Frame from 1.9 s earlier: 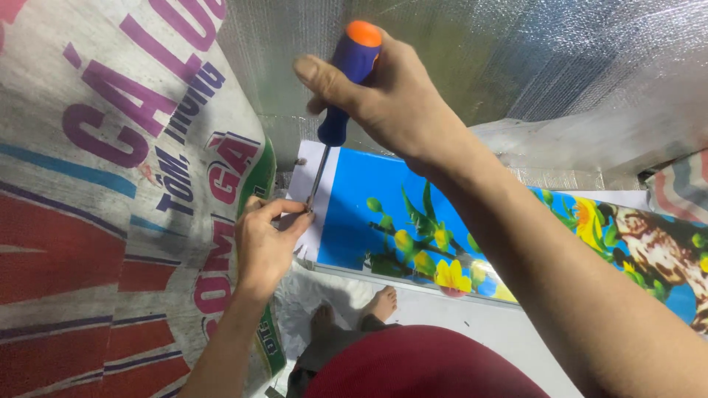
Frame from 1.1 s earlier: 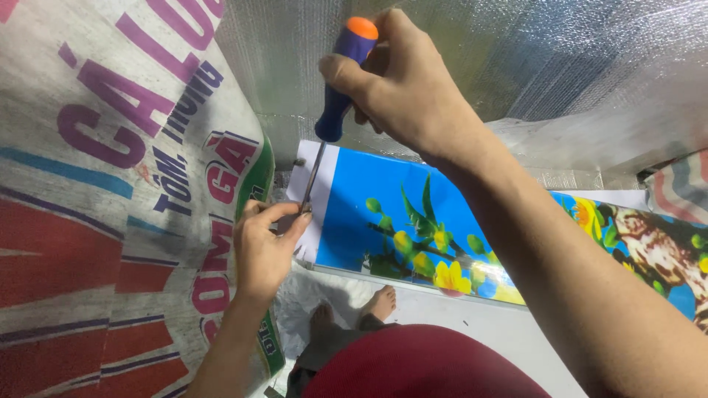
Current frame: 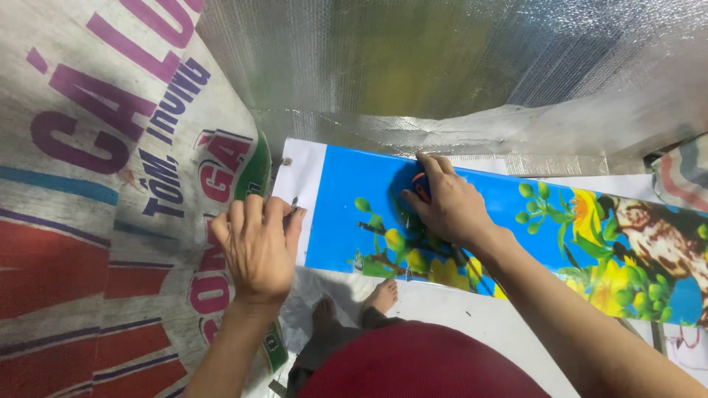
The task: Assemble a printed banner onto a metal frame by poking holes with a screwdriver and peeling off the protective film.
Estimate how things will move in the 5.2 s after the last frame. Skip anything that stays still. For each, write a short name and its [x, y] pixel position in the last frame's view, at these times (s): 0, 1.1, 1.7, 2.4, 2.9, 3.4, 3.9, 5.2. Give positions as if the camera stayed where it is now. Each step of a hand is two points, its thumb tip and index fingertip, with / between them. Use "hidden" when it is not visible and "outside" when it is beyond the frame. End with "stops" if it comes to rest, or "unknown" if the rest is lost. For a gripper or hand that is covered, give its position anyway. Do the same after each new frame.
blue and orange screwdriver: [423, 188] [424, 194] [449, 181] [458, 205] [514, 184] [671, 347] [619, 379] [582, 344]
blue floral printed banner: [509, 230] [509, 230] [510, 218] [489, 209] [482, 201] [481, 226] [477, 239] [482, 228]
left hand: [303, 212]/[284, 217] [285, 151]/[265, 167] [276, 151]/[270, 157] [282, 184]/[269, 201] [282, 190]/[281, 181] [283, 188]/[282, 177] [282, 187]/[284, 176] [281, 207]/[266, 203]
right hand: [409, 197]/[418, 155] [414, 198]/[420, 156] [434, 190]/[431, 149] [443, 212]/[451, 159] [494, 189]/[485, 151] [613, 310]/[611, 323] [619, 317]/[603, 333] [585, 306]/[583, 316]

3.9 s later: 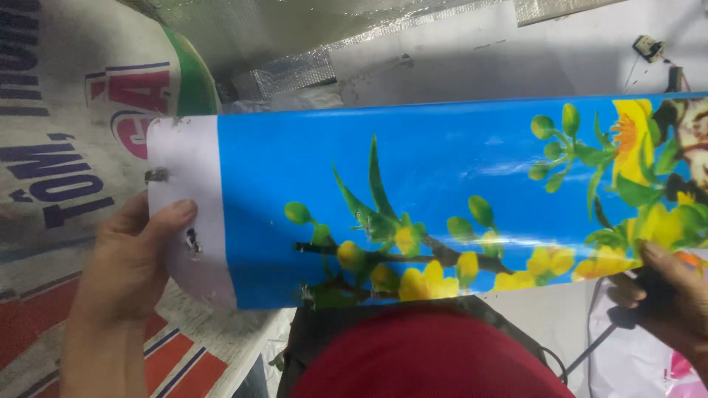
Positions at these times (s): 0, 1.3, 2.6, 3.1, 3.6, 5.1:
blue and orange screwdriver: [631, 310] [595, 276] [599, 276] [601, 281] [407, 258] [390, 247]
blue floral printed banner: [476, 199] [483, 175] [508, 185] [504, 189] [512, 239] [485, 294]
left hand: [190, 207]/[194, 176] [207, 221]/[191, 208] [215, 259]/[217, 248] [224, 246]/[222, 232] [219, 236]/[223, 227] [174, 248]/[179, 261]
right hand: [645, 245]/[622, 260] [605, 235]/[601, 243] [617, 212]/[596, 235] [612, 215]/[596, 230] [378, 272]/[357, 213] [346, 256]/[357, 248]

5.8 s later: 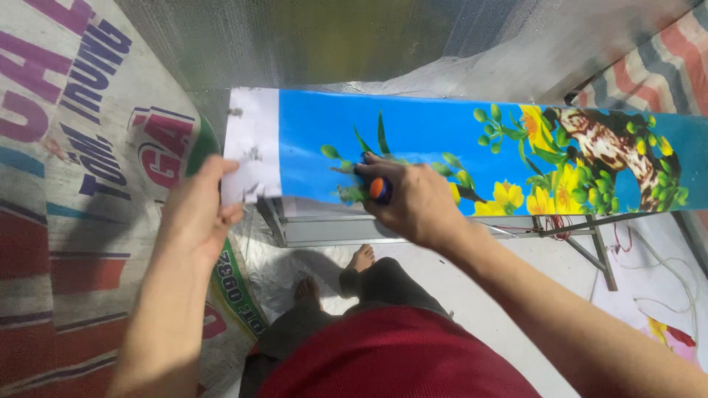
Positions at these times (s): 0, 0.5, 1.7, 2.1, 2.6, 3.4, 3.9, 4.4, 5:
blue and orange screwdriver: [382, 193] [375, 216] [323, 209] [322, 215] [396, 223] [390, 181] [392, 184] [391, 185] [388, 194]
blue floral printed banner: [481, 157] [481, 158] [465, 154] [464, 151] [467, 157] [476, 152] [474, 145] [476, 150] [477, 157]
left hand: [237, 165]/[227, 176] [300, 173]/[279, 199] [302, 176]/[287, 192] [300, 176]/[283, 195] [301, 176]/[283, 195] [288, 123]/[267, 131] [306, 112]/[290, 119] [283, 129]/[271, 136] [252, 131]/[238, 166]
right hand: [370, 200]/[358, 169] [376, 217]/[355, 170] [335, 219]/[297, 154] [327, 221]/[296, 161] [325, 213]/[299, 162] [327, 176]/[333, 178] [336, 175]/[339, 167] [331, 181]/[333, 176] [317, 180]/[323, 179]

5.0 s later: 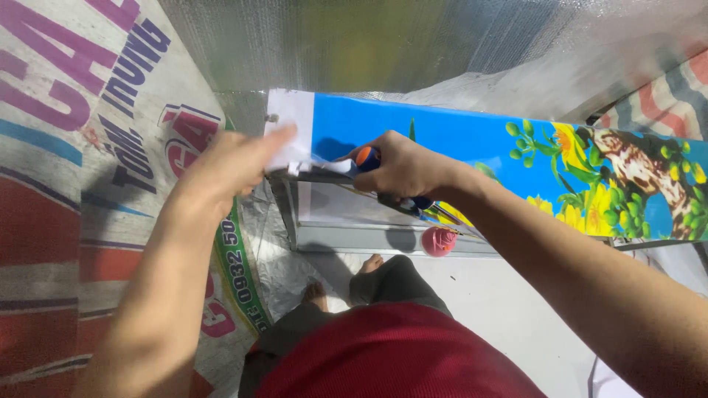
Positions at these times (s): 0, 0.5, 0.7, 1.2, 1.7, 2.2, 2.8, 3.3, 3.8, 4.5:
blue and orange screwdriver: [418, 200] [423, 188] [421, 199] [418, 213] [421, 211] [426, 188] [427, 182] [429, 184] [373, 185] [367, 191]
blue floral printed banner: [514, 168] [520, 167] [516, 173] [507, 175] [506, 176] [511, 164] [514, 160] [517, 156] [501, 176] [502, 175]
left hand: [290, 129]/[270, 163] [299, 120]/[285, 134] [285, 157]/[273, 167] [295, 164]/[278, 184] [299, 154]/[288, 171] [303, 103]/[302, 118] [305, 87]/[298, 105] [302, 92]/[292, 111] [289, 217]/[288, 233] [339, 202]/[347, 226]
right hand: [348, 181]/[353, 181] [362, 180]/[370, 182] [356, 184]/[366, 187] [353, 215]/[334, 168] [356, 212]/[337, 172] [365, 178]/[368, 177] [377, 164]/[393, 149] [376, 167]/[394, 155] [352, 207]/[365, 170] [356, 214]/[360, 178]

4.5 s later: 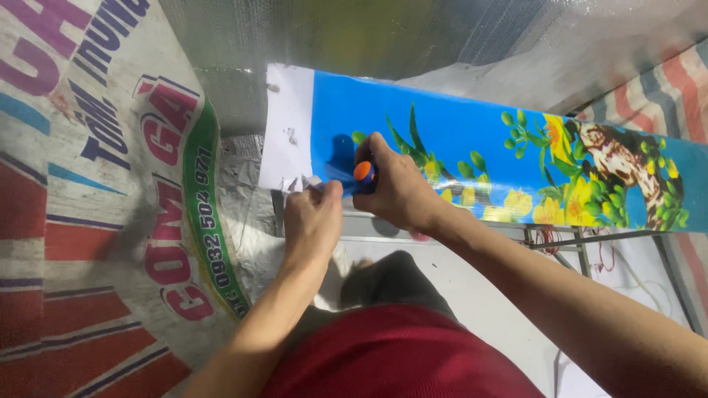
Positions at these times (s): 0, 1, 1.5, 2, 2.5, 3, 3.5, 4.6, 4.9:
blue and orange screwdriver: [366, 176] [407, 149] [405, 153] [454, 157] [456, 160] [467, 157] [485, 178] [418, 195] [414, 215]
blue floral printed banner: [503, 164] [549, 169] [554, 164] [536, 188] [530, 191] [535, 193] [551, 180] [509, 169] [506, 170]
left hand: [338, 187]/[344, 211] [376, 104]/[387, 129] [380, 99]/[389, 121] [358, 103]/[370, 114] [364, 102]/[360, 111] [365, 101]/[364, 107] [379, 83]/[383, 90] [402, 164]/[389, 202] [378, 175]/[354, 203]
right hand: [354, 200]/[360, 162] [412, 179]/[396, 163] [409, 182]/[397, 169] [416, 175]/[405, 167] [422, 173]/[407, 168] [428, 172]/[415, 172] [427, 167]/[449, 158] [392, 205]/[397, 191] [395, 221]/[388, 194]

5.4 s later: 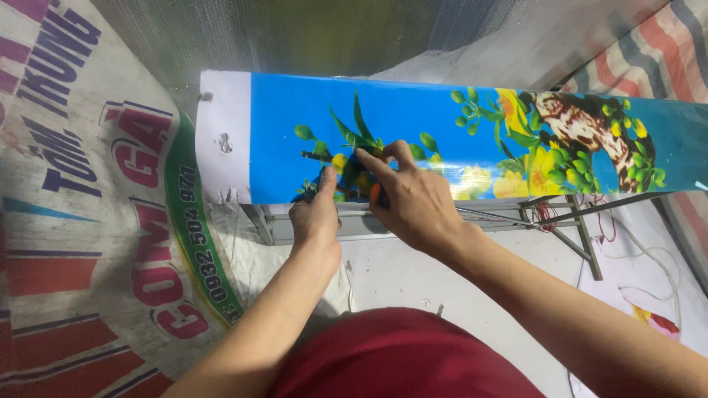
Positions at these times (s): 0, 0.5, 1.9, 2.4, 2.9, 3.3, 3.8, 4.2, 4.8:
blue and orange screwdriver: [381, 197] [371, 204] [369, 202] [377, 148] [381, 161] [372, 199] [359, 188] [347, 192] [363, 161]
blue floral printed banner: [459, 144] [460, 141] [452, 141] [469, 129] [472, 138] [462, 142] [457, 142] [456, 142] [465, 130]
left hand: [337, 169]/[332, 196] [353, 164]/[336, 188] [358, 160]/[343, 175] [300, 96]/[314, 114] [301, 163]/[297, 172] [315, 145]/[283, 179] [323, 148]/[294, 163] [317, 153]/[301, 170] [307, 100]/[314, 119]
right hand: [380, 200]/[357, 152] [374, 207]/[361, 152] [370, 206]/[358, 152] [374, 167]/[380, 158] [378, 177]/[371, 156] [375, 210]/[361, 153] [361, 202]/[333, 141] [351, 202]/[319, 154] [368, 180]/[357, 176]

